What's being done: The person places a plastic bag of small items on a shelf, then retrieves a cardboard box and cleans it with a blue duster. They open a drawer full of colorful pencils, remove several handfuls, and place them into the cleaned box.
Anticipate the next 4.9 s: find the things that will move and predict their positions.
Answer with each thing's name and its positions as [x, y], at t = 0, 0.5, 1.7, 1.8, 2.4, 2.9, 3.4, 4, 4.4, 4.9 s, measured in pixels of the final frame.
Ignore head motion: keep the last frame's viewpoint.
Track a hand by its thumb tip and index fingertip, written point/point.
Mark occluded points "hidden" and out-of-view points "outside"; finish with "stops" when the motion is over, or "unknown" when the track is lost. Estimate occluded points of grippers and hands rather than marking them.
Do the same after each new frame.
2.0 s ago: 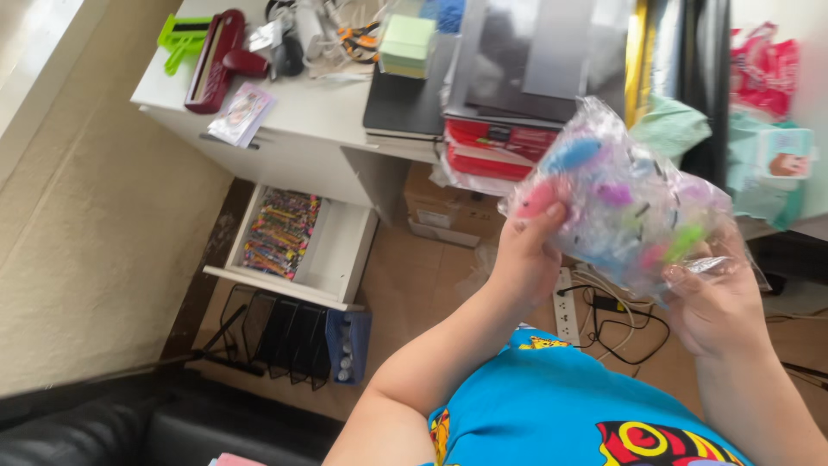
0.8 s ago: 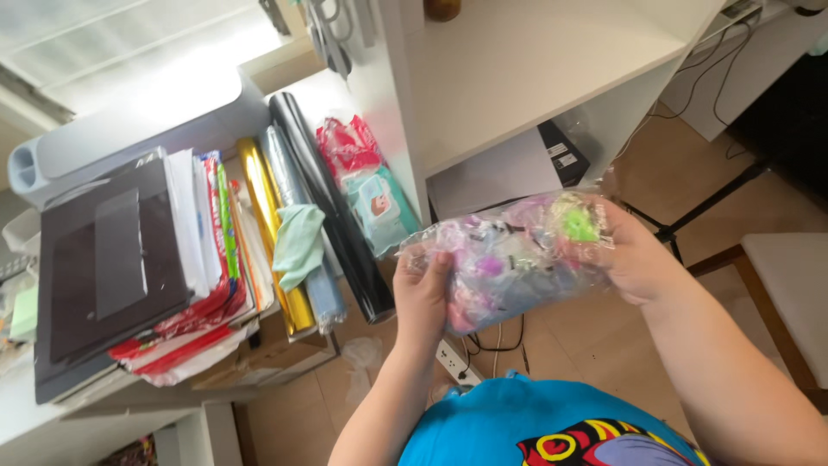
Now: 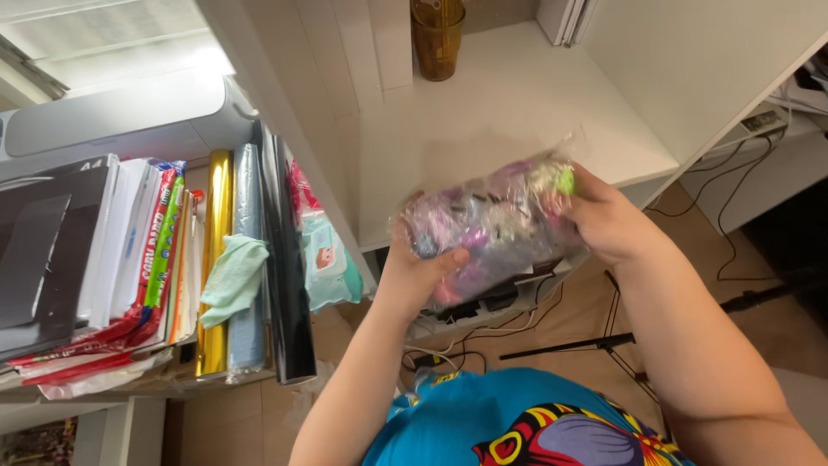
clear bag of colorful small items: [492, 228] [504, 141] [481, 137] [482, 138] [503, 113] [514, 189] [479, 171] [492, 182] [497, 181] [500, 118]
left hand: [469, 264]/[420, 212] [484, 206]/[448, 145] [491, 137]/[447, 117] [499, 144]/[460, 115] [498, 157]/[493, 132] [483, 146]/[474, 142] [486, 227]/[476, 221] [469, 185]/[472, 153] [479, 222]/[477, 171] [481, 110]/[455, 126]
right hand: [549, 201]/[544, 193] [509, 150]/[486, 112] [509, 113]/[497, 116] [500, 146]/[499, 147] [463, 160]/[499, 82] [505, 112]/[500, 118] [527, 175]/[518, 201] [507, 165]/[498, 163] [503, 165]/[486, 152] [503, 165]/[509, 126]

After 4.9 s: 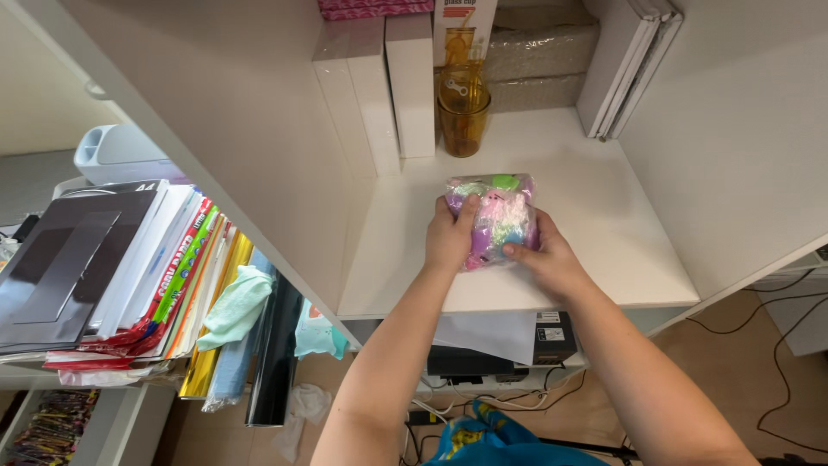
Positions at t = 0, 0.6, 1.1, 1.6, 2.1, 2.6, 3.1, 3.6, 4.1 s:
clear bag of colorful small items: [493, 220] [552, 112] outside outside outside hidden hidden hidden hidden
left hand: [482, 204]/[462, 209] [543, 117]/[526, 117] outside/[518, 6] [603, 40]/[579, 16] [631, 153]/[633, 125] unknown
right hand: [501, 258]/[518, 217] [541, 267]/[560, 219] [525, 282]/[531, 248] unknown

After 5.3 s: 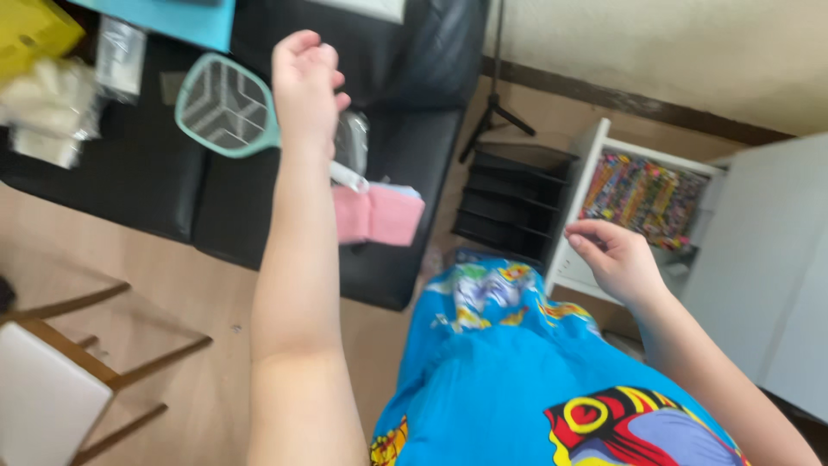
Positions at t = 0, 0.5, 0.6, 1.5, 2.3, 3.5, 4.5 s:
red cardboard box: hidden outside outside [415, 83] [533, 147] [564, 160] [499, 171]
small white roll: hidden outside outside [265, 163] [308, 124] [308, 141] [308, 141]
crumpled clear plastic bags: hidden outside outside [323, 10] [406, 38] [462, 41] outside
white paper sheet: hidden hidden hidden [427, 71] [541, 146] [575, 154] [493, 169]
left hand: [327, 59]/[320, 43] outside outside [265, 150]/[290, 136] [292, 149]/[289, 156] [434, 208]/[435, 125] [291, 30]/outside
right hand: [573, 247]/[568, 240] [480, 207]/[478, 206] [482, 208]/[479, 208] [457, 119]/[473, 75] [561, 209]/[572, 166] [578, 222]/[608, 185] [551, 234]/[556, 198]

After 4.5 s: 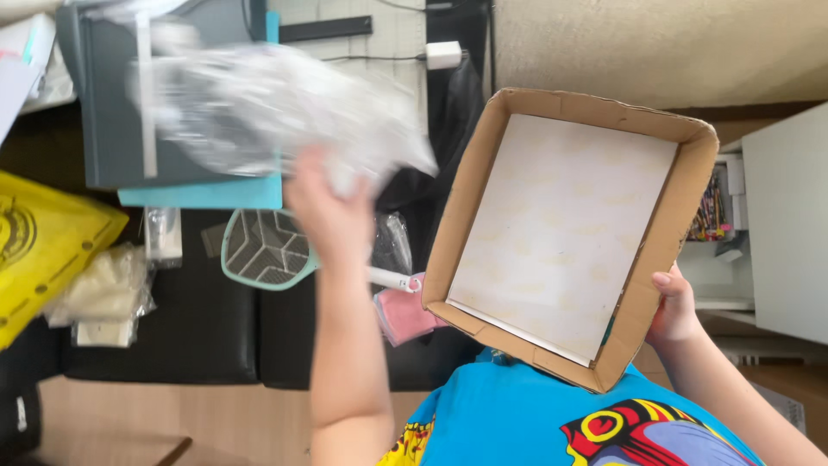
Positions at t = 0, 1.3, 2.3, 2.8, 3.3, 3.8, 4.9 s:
red cardboard box: [569, 236] outside outside [742, 365] [798, 409] [752, 430] outside
crumpled clear plastic bags: [285, 114] [551, 148] hidden hidden hidden hidden hidden
white paper sheet: [564, 236] [809, 308] [822, 420] outside outside outside outside
left hand: [368, 181]/[326, 156] [752, 365]/[754, 308] outside/[737, 426] [667, 440]/[646, 382] [716, 462]/[704, 412] outside/[670, 440] [670, 451]/[728, 418]
right hand: [654, 284]/[635, 245] outside outside/[777, 434] outside outside outside outside

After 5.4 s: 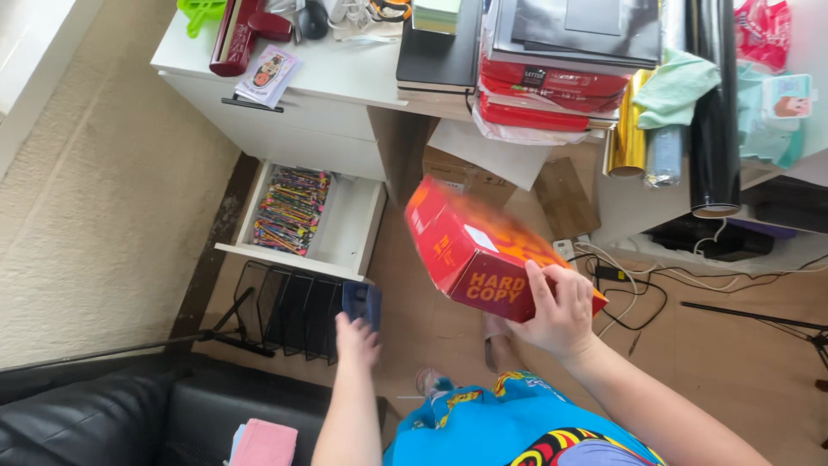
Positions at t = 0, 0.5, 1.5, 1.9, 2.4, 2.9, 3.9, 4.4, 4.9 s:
red cardboard box: [492, 256] [435, 298] [219, 83] outside outside outside [293, 43] [213, 121] [182, 183]
blue fluffy duster: hidden outside outside outside [466, 17] outside [286, 121] [310, 256] [305, 319]
left hand: [342, 322]/[362, 326] [375, 325]/[367, 323] [236, 167]/[232, 154] [167, 24]/[199, 42] outside/[209, 20] outside [278, 134]/[248, 135] [199, 224]/[128, 212] [213, 261]/[112, 241]
right hand: [498, 312]/[534, 272] [517, 307]/[514, 255] outside outside outside outside [425, 134]/[387, 122] [409, 218]/[393, 214] [374, 276]/[372, 278]

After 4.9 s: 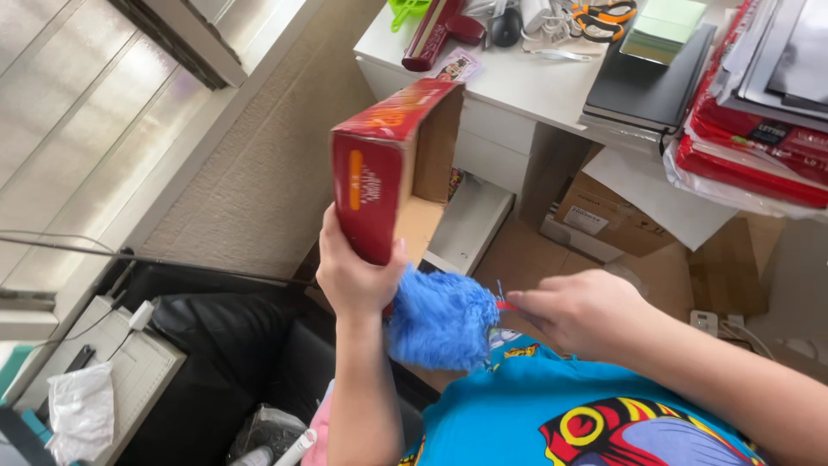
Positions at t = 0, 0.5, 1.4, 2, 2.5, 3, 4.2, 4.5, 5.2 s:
red cardboard box: [395, 175] [420, 202] [541, 270] [625, 377] [537, 313] [647, 291] [466, 228] [449, 246] [438, 256]
blue fluffy duster: [442, 318] [463, 312] [733, 242] [657, 326] [682, 281] [654, 278] [489, 308] [612, 191] [581, 212]
left hand: [398, 249]/[332, 210] [416, 257]/[365, 214] [544, 327]/[559, 308] [617, 389]/[634, 388] [504, 343]/[463, 339] [557, 348]/[517, 315] [454, 287]/[417, 252] [456, 278]/[397, 251] [441, 270]/[403, 250]
right hand: [532, 307]/[526, 307] [566, 319]/[560, 314] outside [746, 359]/[727, 349] [805, 384]/[781, 354] [775, 349]/[754, 328] [583, 348]/[574, 340] [657, 318]/[658, 292] [642, 337]/[642, 307]

